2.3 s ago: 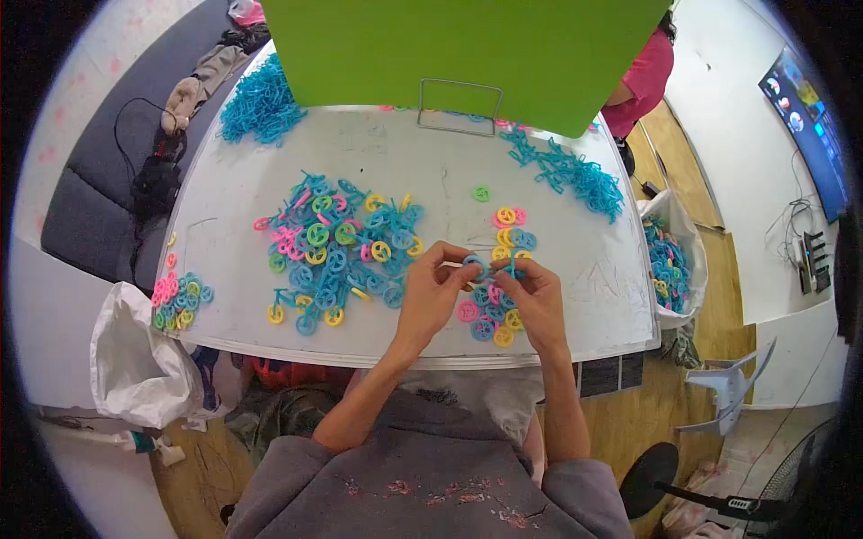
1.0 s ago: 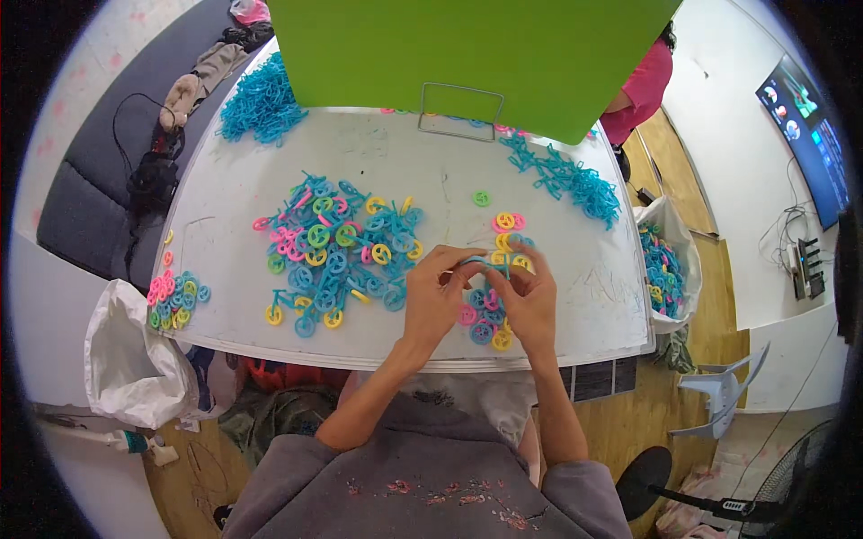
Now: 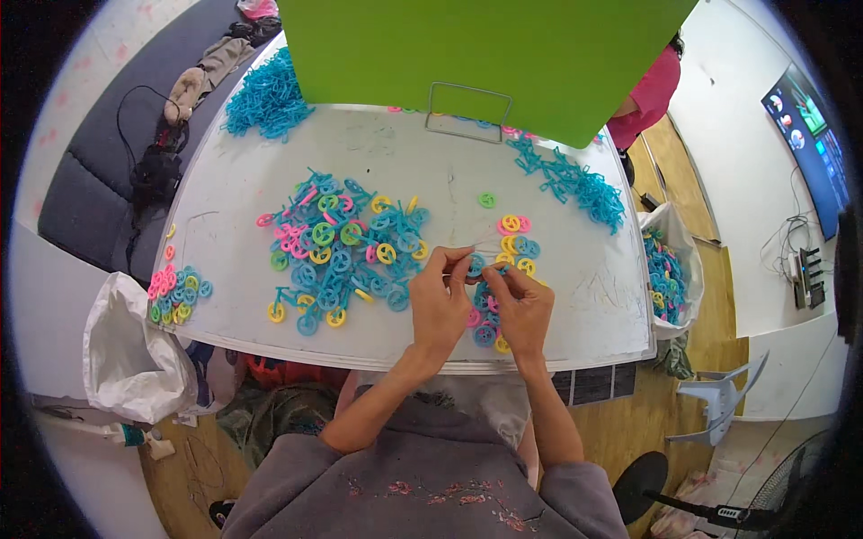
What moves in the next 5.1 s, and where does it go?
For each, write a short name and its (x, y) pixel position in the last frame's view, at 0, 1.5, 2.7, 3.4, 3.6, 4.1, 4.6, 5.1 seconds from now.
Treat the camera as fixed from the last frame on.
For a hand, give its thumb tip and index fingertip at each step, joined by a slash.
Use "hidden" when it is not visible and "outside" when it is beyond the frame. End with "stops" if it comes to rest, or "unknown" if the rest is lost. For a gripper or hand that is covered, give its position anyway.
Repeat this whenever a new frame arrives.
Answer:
blue toy bicycle frame: (495, 269) (525, 283) (505, 285) (514, 285) (514, 276) (507, 269) (510, 274) (494, 277)
left hand: (464, 260)/(467, 253) (481, 274)/(474, 265) (468, 272)/(468, 269) (473, 260)/(468, 260) (478, 265)/(475, 263) (476, 271)/(487, 256) (468, 266)/(483, 254) (463, 280)/(473, 261)
right hand: (489, 272)/(487, 273) (526, 286)/(531, 281) (502, 293)/(508, 288) (504, 289)/(509, 279) (509, 281)/(512, 279) (511, 270)/(503, 273) (502, 276)/(507, 272) (496, 293)/(496, 277)

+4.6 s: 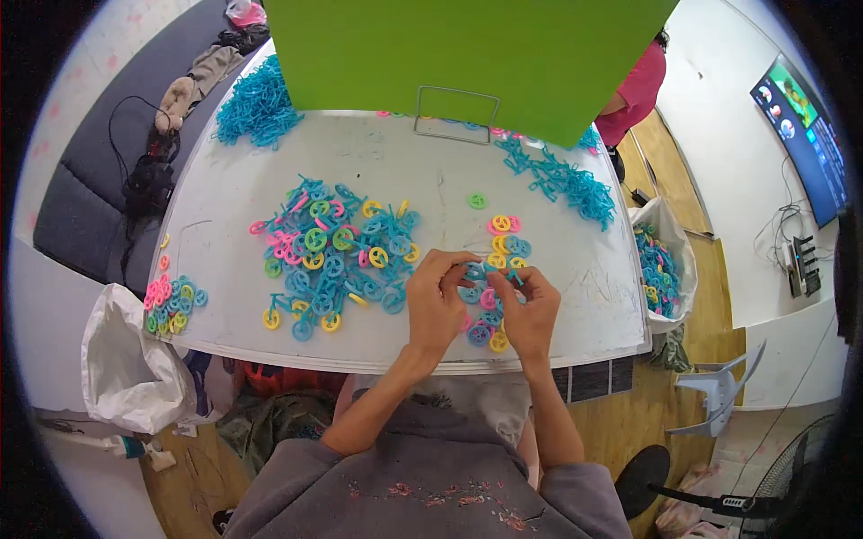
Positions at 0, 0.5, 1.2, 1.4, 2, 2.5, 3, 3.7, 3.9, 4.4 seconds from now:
blue toy bicycle frame: hidden hidden hidden (610, 209) (511, 297) (526, 274) (513, 299) (504, 290) stops
left hand: (459, 267)/(474, 255) (455, 281)/(464, 262) (398, 266)/(398, 241) (422, 271)/(421, 246) (494, 291)/(507, 272) (469, 286)/(474, 266) (479, 286)/(476, 279) (476, 281)/(488, 275) stops
right hand: (494, 276)/(498, 272) (488, 293)/(488, 278) (590, 209)/(601, 199) (605, 209)/(614, 201) (517, 311)/(525, 280) (526, 281)/(526, 275) (512, 304)/(512, 290) (503, 298)/(503, 286) (501, 295)/(498, 286) (498, 291)/(489, 289)

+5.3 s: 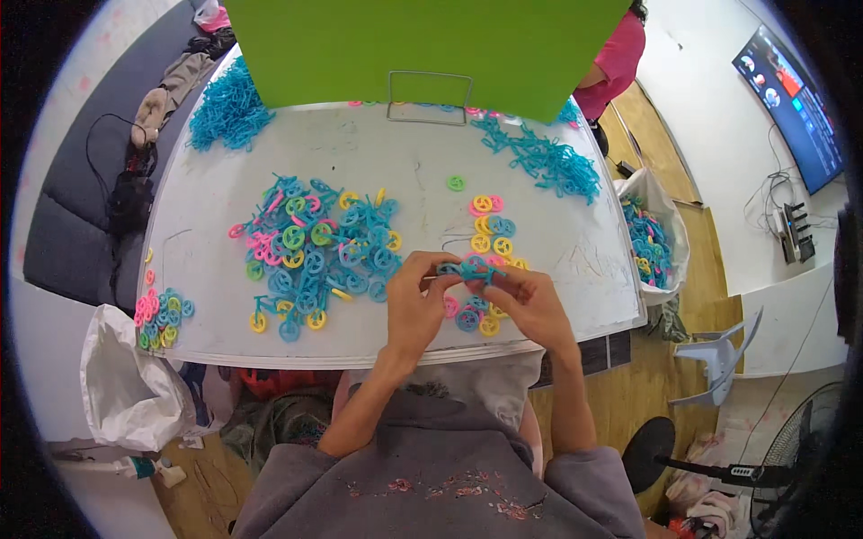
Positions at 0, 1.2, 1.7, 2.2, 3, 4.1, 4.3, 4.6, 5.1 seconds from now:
blue toy bicycle frame: (479, 272) (547, 254) (518, 261) (510, 261) (503, 262) (472, 262) (391, 239) hidden hidden
blue toy wheel: (452, 269) (540, 269) hidden hidden hidden hidden hidden hidden hidden
blue toy wheel: hidden (502, 227) (496, 255) (494, 256) (487, 257) (455, 255) (373, 239) hidden hidden
left hand: (448, 275)/(454, 258) (499, 227)/(497, 209) (498, 254)/(491, 253) (486, 257)/(490, 241) (479, 258)/(482, 251) (456, 261)/(459, 248) (383, 240)/(380, 221) (328, 224)/(322, 206) (489, 244)/(481, 212)
right hand: (485, 288)/(482, 269) (544, 259)/(542, 246) (510, 271)/(509, 256) (509, 265)/(508, 250) (499, 265)/(500, 262) (483, 279)/(483, 252) (527, 241)/(528, 222) (553, 189)/(557, 174) (544, 207)/(553, 191)

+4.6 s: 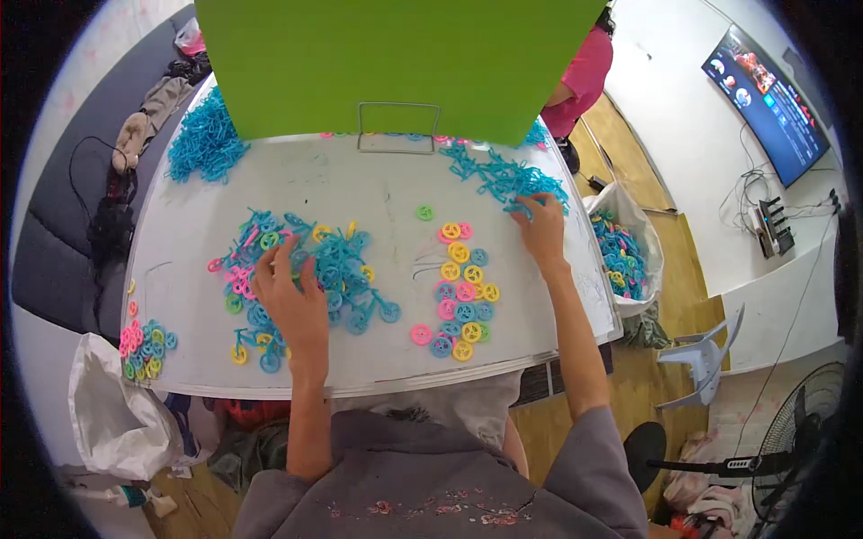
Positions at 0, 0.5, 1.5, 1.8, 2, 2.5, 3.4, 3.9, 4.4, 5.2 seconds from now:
blue toy bicycle frame: (519, 208) (517, 223) (497, 294) (497, 297) (500, 296) (491, 305) (469, 299) stops
left hand: (301, 258)/(294, 242) (457, 272)/(447, 241) (458, 293)/(455, 283) (447, 284)/(443, 275) (445, 277)/(445, 272) (453, 290)/(459, 283) (431, 299)/(441, 289) (434, 303)/(452, 291) (432, 300)/(442, 287) (442, 305)/(448, 291)
right hand: (521, 212)/(524, 197) (510, 231)/(519, 215) (495, 298)/(499, 292) (493, 302)/(498, 298) (495, 302)/(499, 298) (483, 309)/(486, 303) (466, 304)/(467, 294) (471, 298)/(465, 298) (468, 289)/(457, 298) (471, 299)/(474, 291)

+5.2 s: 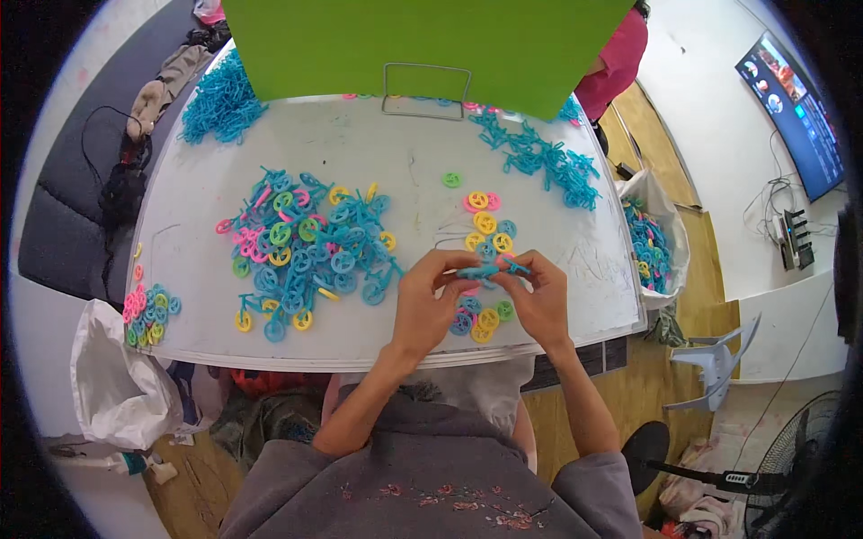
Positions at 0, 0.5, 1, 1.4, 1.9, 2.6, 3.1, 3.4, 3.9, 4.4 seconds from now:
blue toy bicycle frame: (496, 269) (543, 267) (551, 267) (497, 271) (475, 263) (467, 268) (456, 260) (462, 261) stops
blue toy wheel: (472, 274) (531, 275) (560, 285) (513, 283) (493, 276) hidden hidden hidden hidden hidden
blue toy wheel: hidden (490, 274) (493, 259) (462, 265) (445, 266) (439, 265) (436, 255) (441, 257) stops
left hand: (465, 278)/(473, 264) (489, 284)/(492, 262) (498, 267)/(486, 250) (460, 262)/(456, 259) (440, 261)/(436, 258) (439, 261)/(431, 262) (433, 250)/(427, 245) (435, 253)/(439, 238) stops
right hand: (496, 274)/(500, 267) (546, 252)/(544, 238) (539, 268)/(536, 249) (486, 273)/(477, 261) (463, 271)/(464, 260) (452, 274)/(458, 270) (457, 267)/(460, 248) (464, 262)/(463, 254) (460, 256)/(456, 259) (456, 261)/(456, 261)

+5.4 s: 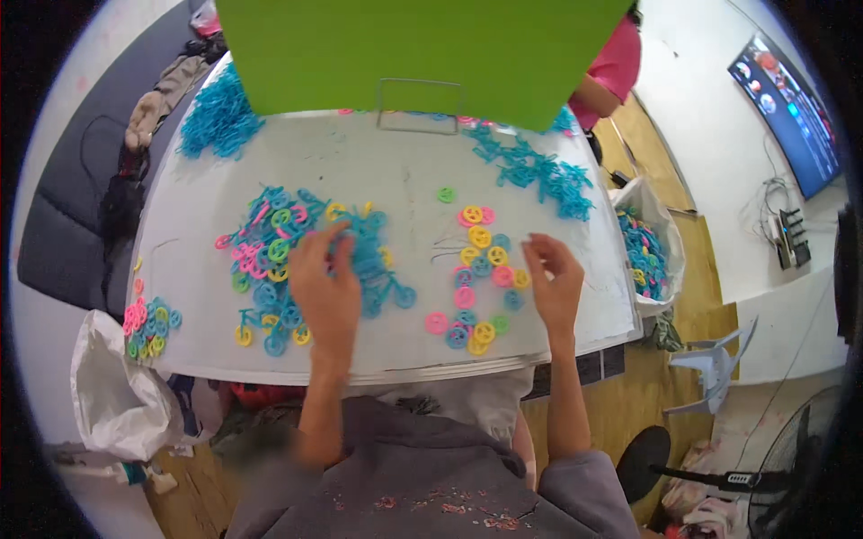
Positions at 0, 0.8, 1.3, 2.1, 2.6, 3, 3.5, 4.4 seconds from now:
blue toy bicycle frame: hidden (601, 174) (474, 310) (526, 299) (510, 298) (486, 304) (475, 303) (471, 299)
pink toy wheel: (436, 323) (436, 323) (436, 323) (436, 323) (439, 320) (451, 296) (443, 292) (438, 289)
left hand: (349, 242)/(347, 226) (366, 265)/(366, 246) (460, 304)/(461, 285) (374, 283)/(376, 262) (442, 318)/(441, 303) (453, 297)/(454, 287) (446, 289)/(449, 276) (444, 287)/(443, 279)
right hand: (529, 250)/(534, 237) (608, 186)/(611, 176) (488, 343)/(487, 319) (520, 302)/(518, 296) (504, 303)/(505, 290) (479, 313)/(481, 306) (474, 310)/(474, 301) (467, 303)/(468, 299)

